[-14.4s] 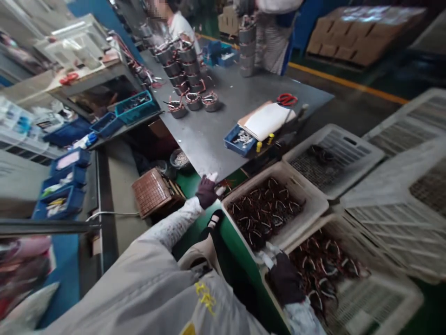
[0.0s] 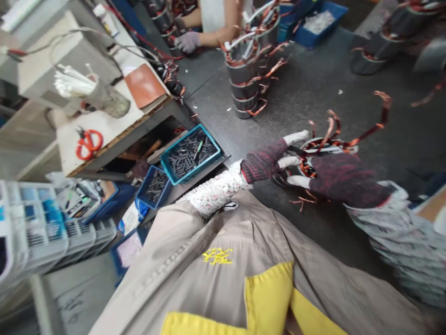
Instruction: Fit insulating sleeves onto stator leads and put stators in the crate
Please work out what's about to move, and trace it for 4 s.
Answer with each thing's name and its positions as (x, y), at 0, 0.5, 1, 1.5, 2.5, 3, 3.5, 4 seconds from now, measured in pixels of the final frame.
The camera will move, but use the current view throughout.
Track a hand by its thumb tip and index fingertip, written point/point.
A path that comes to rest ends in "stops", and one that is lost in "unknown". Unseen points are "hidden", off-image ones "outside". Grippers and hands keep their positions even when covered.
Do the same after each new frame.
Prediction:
black insulating sleeve: (296, 150) (292, 142) stops
black insulating sleeve: hidden hidden (243, 154) (262, 158) (269, 161) (271, 160) stops
left hand: (293, 157)/(295, 151) (211, 146)/(205, 145) (248, 151)/(244, 140) (270, 152)/(267, 150) (269, 159)/(265, 154) (273, 161)/(270, 156) (271, 158)/(268, 154) (271, 160)/(269, 152)

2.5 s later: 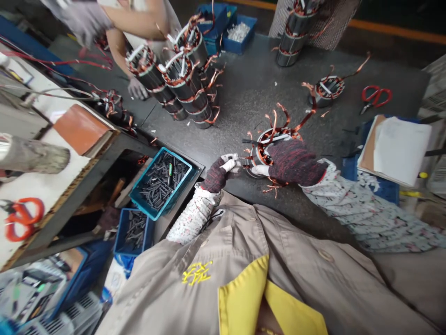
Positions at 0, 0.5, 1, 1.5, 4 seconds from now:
left hand: (239, 161)/(235, 157) (242, 162)/(240, 157) (240, 160)/(238, 155) (241, 161)/(238, 153) (243, 169)/(246, 162)

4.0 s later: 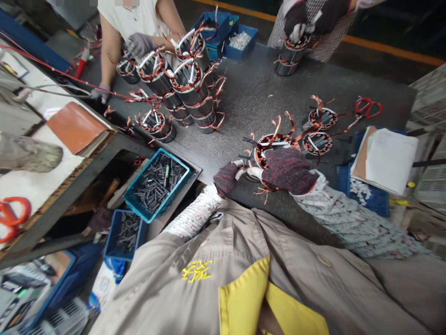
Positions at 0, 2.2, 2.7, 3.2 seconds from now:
stator with copper leads: (272, 154) hidden (280, 152) (281, 155)
left hand: (241, 173)/(244, 166) (175, 165)/(175, 164) (177, 159)/(177, 155) (243, 171)/(242, 170)

